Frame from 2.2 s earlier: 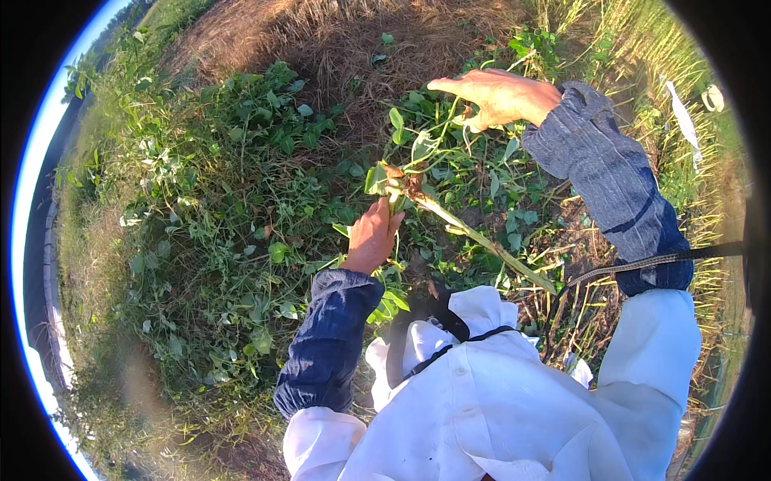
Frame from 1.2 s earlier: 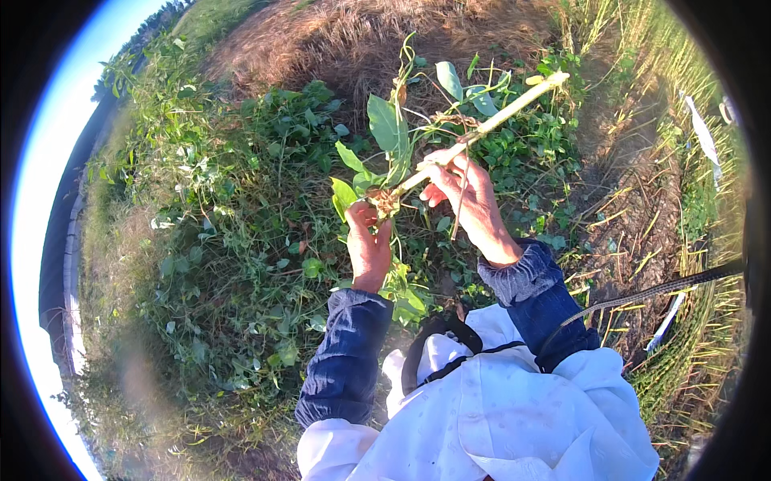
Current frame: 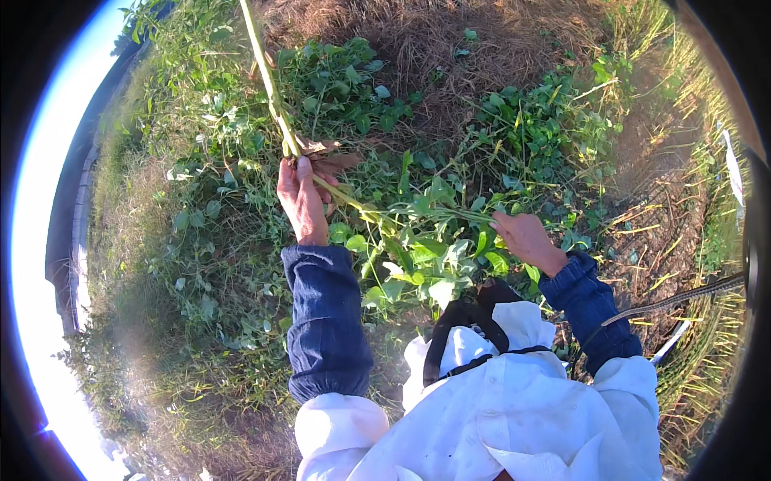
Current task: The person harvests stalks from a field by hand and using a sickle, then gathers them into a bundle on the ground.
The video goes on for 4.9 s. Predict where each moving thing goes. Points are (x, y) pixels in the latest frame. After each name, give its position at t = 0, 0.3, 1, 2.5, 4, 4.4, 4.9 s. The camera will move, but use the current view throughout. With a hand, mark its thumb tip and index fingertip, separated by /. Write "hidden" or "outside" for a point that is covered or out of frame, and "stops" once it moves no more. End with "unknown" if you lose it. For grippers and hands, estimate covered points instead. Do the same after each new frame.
green sesame stalk tangled with leafy vine: (349, 202) (360, 186) (338, 42) (504, 85) (487, 106) (482, 108) (471, 106)
left hand: (298, 159)/(307, 160) (305, 132)/(315, 131) outside (488, 48)/(482, 38) (482, 155)/(484, 166) (473, 158)/(476, 158) (405, 219)/(401, 215)
right hand: (495, 230)/(501, 230) (509, 231)/(506, 213) (422, 48)/(414, 30) (514, 7)/(492, 17) outside outside outside

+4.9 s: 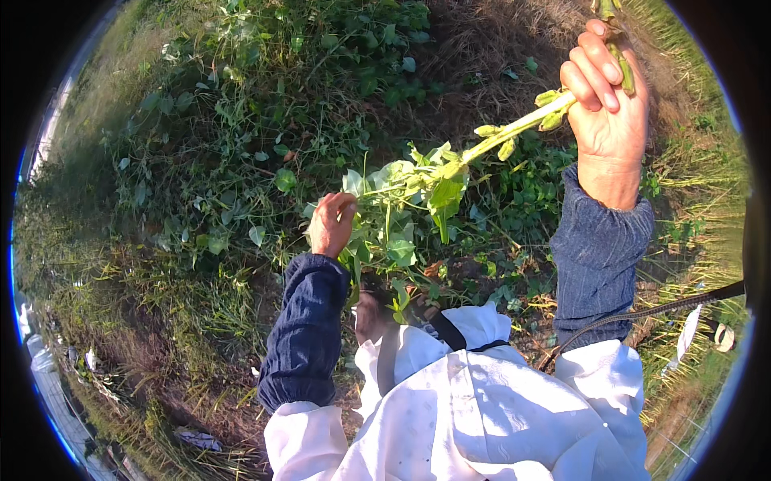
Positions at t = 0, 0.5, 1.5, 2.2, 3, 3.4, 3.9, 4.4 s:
green sesame stalk tangled with leafy vine: (482, 148) (486, 133) (438, 155) (455, 131) (447, 137) (463, 132) (454, 149) (347, 216)
left hand: (352, 208)/(351, 202) (431, 176)/(434, 162) (369, 190)/(369, 188) (401, 212)/(400, 183) (413, 184)/(414, 169) (403, 186)/(391, 178) (420, 184)/(407, 180) (342, 232)/(327, 228)
right hand: (621, 42)/(605, 31) (609, 25)/(590, 15) (549, 21)/(524, 16) outside (475, 125)/(447, 127) (461, 127)/(444, 135) (462, 123)/(438, 144) (359, 134)/(363, 169)

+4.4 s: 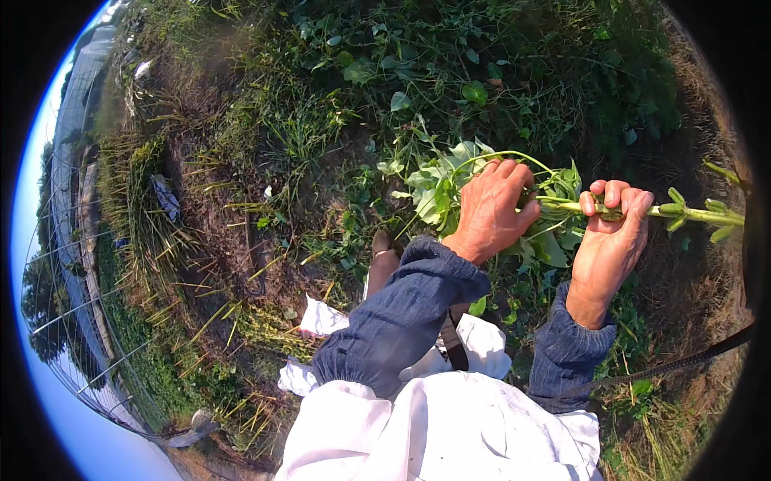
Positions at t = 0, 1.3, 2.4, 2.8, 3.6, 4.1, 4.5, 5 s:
green sesame stalk tangled with leafy vine: (566, 207) (244, 224) (176, 348) (226, 372) (287, 350) (283, 372) (303, 439) outside
curved sickle with wooden handle: hidden (255, 254) (255, 254) (255, 254) (271, 255) (213, 268) (236, 346) (340, 402)
left hand: (533, 202)/(528, 184) (251, 250)/(251, 240) (183, 337)/(182, 337) (221, 383)/(226, 380) (259, 374)/(267, 381) (280, 409)/(281, 403) outside outside
right hand: (660, 196)/(626, 207) outside (179, 345)/(176, 342) (199, 314)/(196, 310) (269, 232)/(266, 234) (220, 250)/(221, 245) (218, 323)/(229, 313) (288, 376)/(308, 379)

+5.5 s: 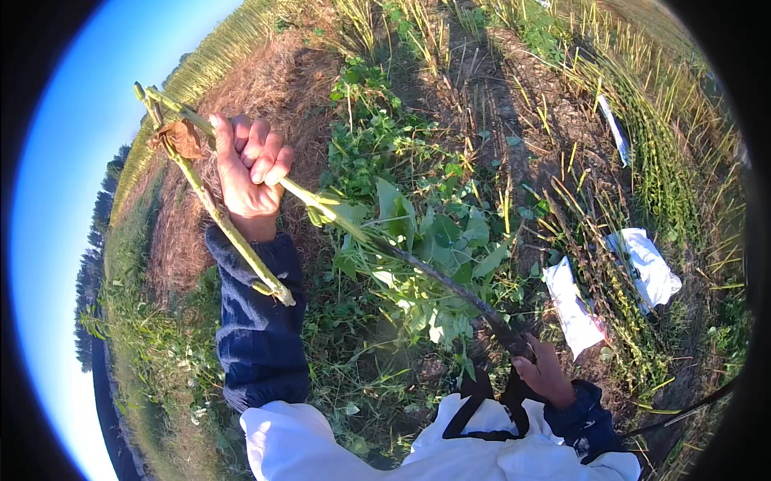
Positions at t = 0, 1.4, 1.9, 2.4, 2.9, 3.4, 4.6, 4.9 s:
green sesame stalk tangled with leafy vine: (331, 214) (306, 281) (281, 287) (261, 271) (249, 282) (240, 307) (204, 258) (188, 260)
curved sickle with wooden handle: (482, 307) (465, 291) (526, 250) (443, 293) (415, 325) (433, 330) (403, 284) (407, 286)
left hand: (209, 113)/(233, 146) (203, 228)/(223, 240) (146, 280)/(165, 284) (118, 252)/(141, 254) (102, 265)/(122, 270) (99, 298)/(118, 305) (63, 239)/(63, 261) (51, 255)/(50, 277)
right hand: (514, 352)/(514, 335) (516, 330)/(523, 338) (564, 306)/(575, 327) (494, 318)/(492, 304) (469, 311)/(476, 289) (492, 314)/(492, 292) (466, 295)/(455, 277) (470, 299)/(467, 288)

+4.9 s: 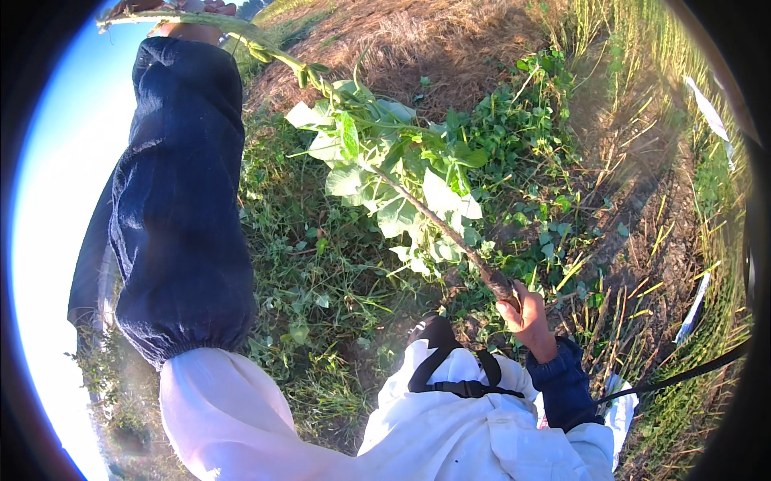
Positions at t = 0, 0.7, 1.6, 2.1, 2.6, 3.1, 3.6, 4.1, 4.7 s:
green sesame stalk tangled with leafy vine: (319, 81) (358, 164) (394, 270) (384, 275) (383, 281) (385, 280) (394, 271) (405, 269) (402, 279)
curved sickle with wooden handle: (464, 247) (555, 222) (536, 289) (473, 247) (444, 276) (440, 290) (457, 276) (477, 265) (455, 287)
left hand: outside/(186, 15) (223, 57)/(225, 80) (350, 254)/(356, 261) (342, 267)/(353, 274) (335, 271)/(344, 279) (335, 273)/(347, 280) (341, 270)/(356, 276) (345, 266)/(360, 272) (341, 271)/(357, 277)
right hand: (499, 300)/(504, 292) (551, 263)/(548, 268) (525, 310)/(516, 325) (474, 245)/(479, 261) (454, 270)/(463, 274) (456, 281)/(462, 276) (468, 271)/(473, 267) (484, 265)/(489, 264) (468, 284)/(474, 279)

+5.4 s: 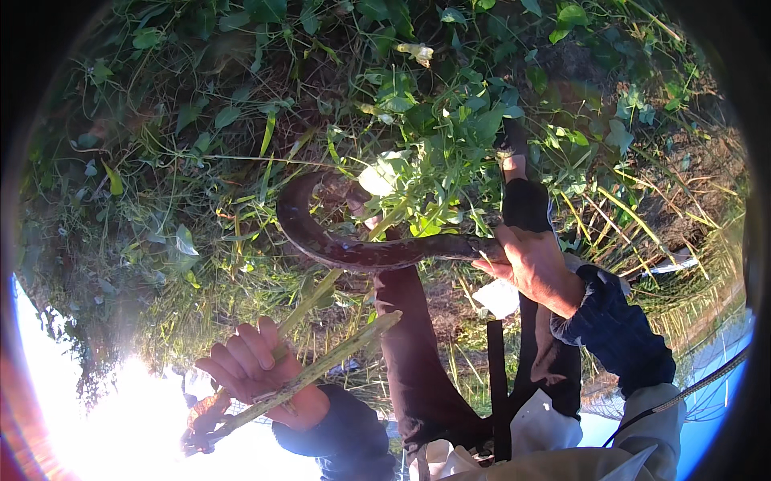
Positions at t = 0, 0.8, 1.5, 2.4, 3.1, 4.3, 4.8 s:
green sesame stalk tangled with leafy vine: (331, 277) (354, 244) (334, 218) (345, 241) (342, 196) (354, 193) (342, 192)
curved sickle with wooden handle: (422, 249) (529, 151) (622, 135) (559, 100) stops
left hand: (196, 360)/(242, 382) (204, 346)/(239, 368) (201, 302)/(219, 326) (209, 288)/(227, 316) (182, 281)/(208, 223) (428, 180)/(437, 164) (409, 138)/(407, 138)
right hand: (485, 254)/(503, 234) (557, 191)/(570, 189) (624, 163)/(630, 156) (451, 199)/(449, 189) (471, 173)/(461, 161) (481, 150)/(460, 146) (478, 148)/(464, 164)

